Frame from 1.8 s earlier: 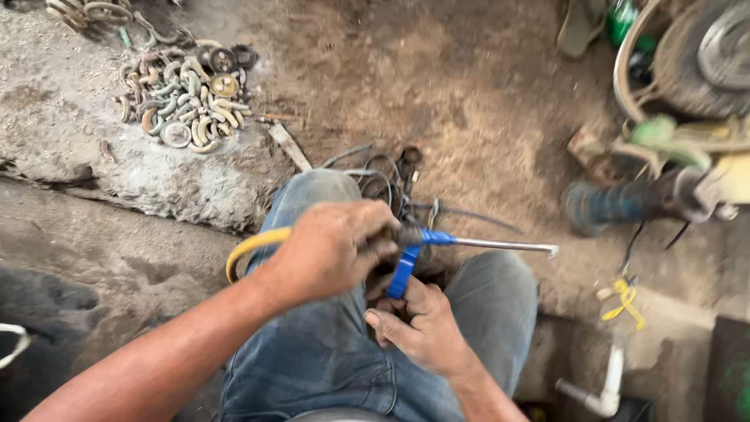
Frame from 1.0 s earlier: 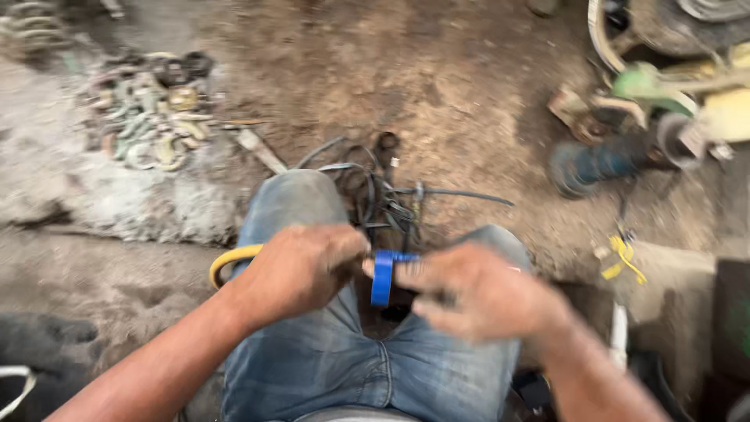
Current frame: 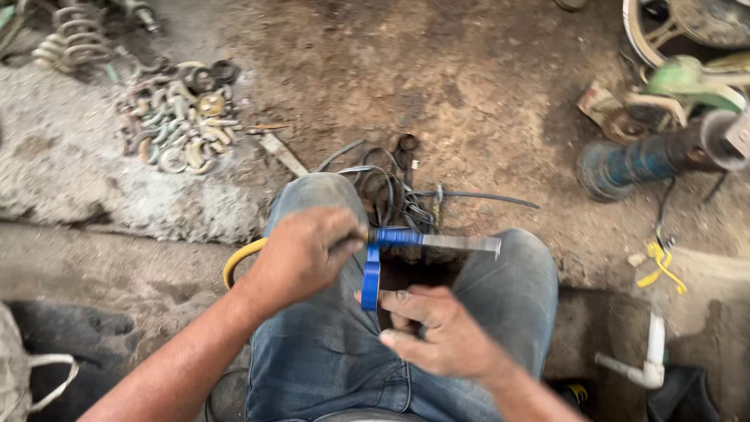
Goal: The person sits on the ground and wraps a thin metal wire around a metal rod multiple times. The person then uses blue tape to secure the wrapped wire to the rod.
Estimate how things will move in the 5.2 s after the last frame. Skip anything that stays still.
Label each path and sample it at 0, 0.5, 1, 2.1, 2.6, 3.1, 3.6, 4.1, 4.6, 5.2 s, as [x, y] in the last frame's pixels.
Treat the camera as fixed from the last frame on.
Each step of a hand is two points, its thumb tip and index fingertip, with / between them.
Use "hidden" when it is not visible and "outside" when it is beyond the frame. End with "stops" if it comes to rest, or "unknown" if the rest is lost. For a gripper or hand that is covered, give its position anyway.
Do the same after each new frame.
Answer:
metal air chuck rod with taped grip and yellow hose: [401, 237] [401, 316] [424, 249] [412, 285] [435, 281] [407, 223] [405, 242] [409, 241] [419, 239] [402, 242]
roll of blue tape: [370, 287] [399, 274] [387, 281] [381, 256] [396, 246] [401, 258] [401, 219] [382, 218] [385, 220] [417, 206]
left hand: [362, 246]/[359, 234] [373, 319]/[371, 307] [374, 264]/[369, 253] [365, 305]/[354, 288] [394, 296]/[403, 268] [381, 238]/[372, 222] [381, 265]/[367, 245] [384, 250]/[373, 234] [396, 262]/[384, 240] [378, 265]/[386, 239]
right hand: [380, 338]/[361, 289] [396, 301]/[387, 277] [359, 321]/[367, 276] [441, 254]/[403, 238] [403, 318]/[383, 253] [391, 277]/[406, 272] [426, 251]/[401, 212] [416, 255]/[422, 236] [395, 254]/[393, 228] [442, 221]/[417, 208]

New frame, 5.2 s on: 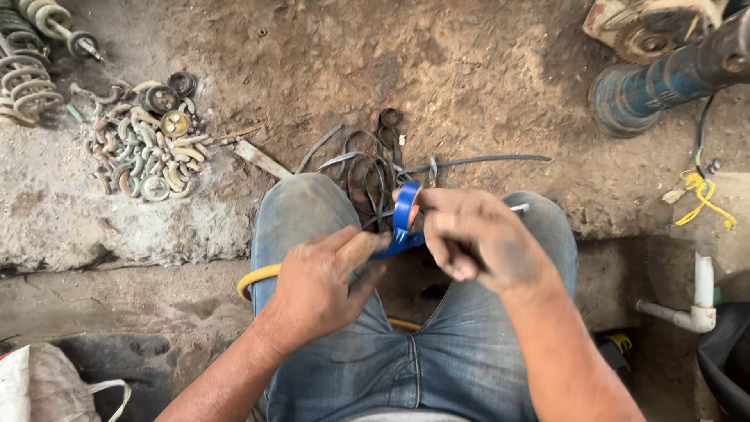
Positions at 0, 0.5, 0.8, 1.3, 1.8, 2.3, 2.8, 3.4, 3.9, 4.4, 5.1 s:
metal air chuck rod with taped grip and yellow hose: [401, 244] [389, 237] [415, 266] [371, 230] [392, 240] [386, 244] [373, 225] [390, 266] [373, 222] [390, 256] [404, 280]
roll of blue tape: [408, 206] [379, 209] [399, 233] [411, 191] [387, 226] [400, 228] [399, 227] [409, 235] [434, 257] [412, 227] [408, 235]
left hand: [378, 272]/[382, 244] [368, 265]/[376, 228] [398, 287]/[407, 251] [367, 251]/[362, 224] [372, 265]/[392, 230] [381, 264]/[382, 233] [363, 243]/[364, 224] [391, 284]/[389, 248] [370, 236]/[362, 223] [390, 276]/[378, 251] [405, 299]/[385, 277]
right hand: [437, 219]/[409, 207] [417, 255]/[426, 266] [391, 262]/[395, 239] [431, 228]/[412, 187] [427, 209]/[426, 221] [393, 243]/[417, 212] [423, 257]/[394, 227] [397, 280]/[398, 239] [421, 296]/[437, 273] [437, 276]/[422, 220] [439, 267]/[409, 233]

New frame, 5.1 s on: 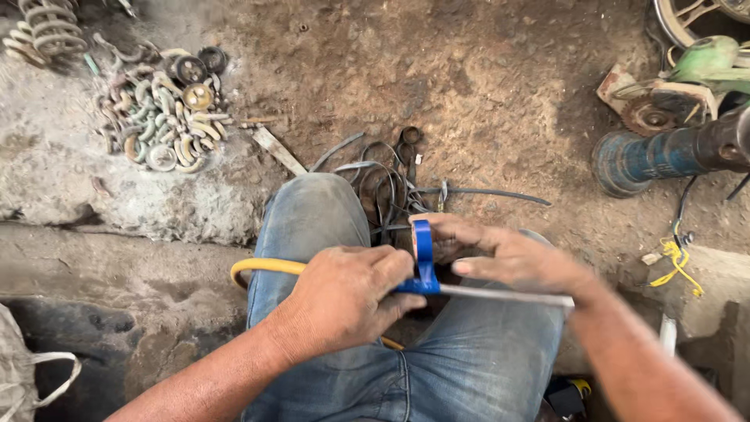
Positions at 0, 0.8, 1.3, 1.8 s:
metal air chuck rod with taped grip and yellow hose: [412, 286] [387, 241] [352, 183] [339, 234]
roll of blue tape: [422, 241] [412, 293] [406, 324] hidden
left hand: [412, 304]/[394, 280] [401, 246]/[394, 230] [372, 190]/[368, 189] [359, 209]/[356, 235]
right hand: [452, 278]/[421, 240] [400, 250]/[395, 250] [429, 309]/[430, 297] [492, 202]/[508, 200]

